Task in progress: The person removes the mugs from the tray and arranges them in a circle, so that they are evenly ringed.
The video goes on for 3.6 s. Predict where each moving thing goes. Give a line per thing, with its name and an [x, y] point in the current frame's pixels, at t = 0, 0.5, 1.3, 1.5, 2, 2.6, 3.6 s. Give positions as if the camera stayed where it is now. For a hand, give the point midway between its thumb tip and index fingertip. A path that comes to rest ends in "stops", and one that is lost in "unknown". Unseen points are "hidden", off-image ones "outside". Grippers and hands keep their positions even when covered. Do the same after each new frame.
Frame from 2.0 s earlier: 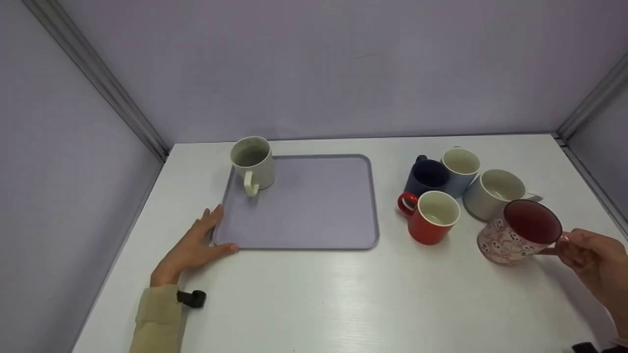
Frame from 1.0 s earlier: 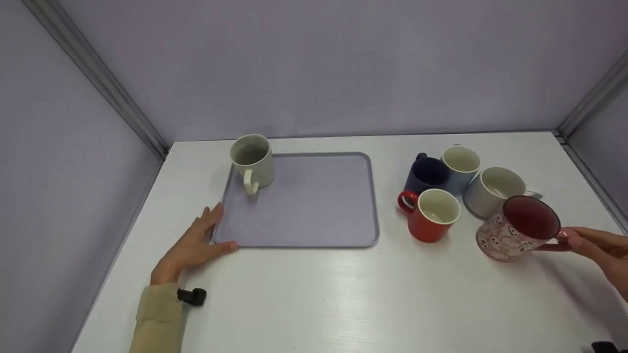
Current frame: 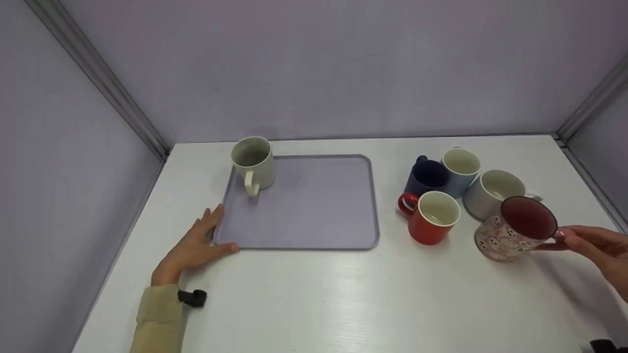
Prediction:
right hand: [559, 229] [544, 204] [358, 189] [323, 186] [282, 181] [253, 184] unknown

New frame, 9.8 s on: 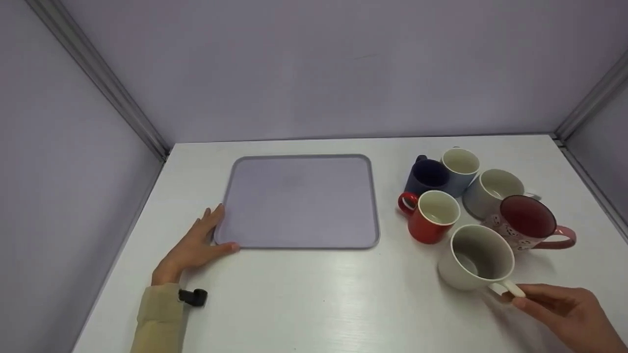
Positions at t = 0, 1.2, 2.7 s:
right hand: [508, 289] [517, 276] unknown

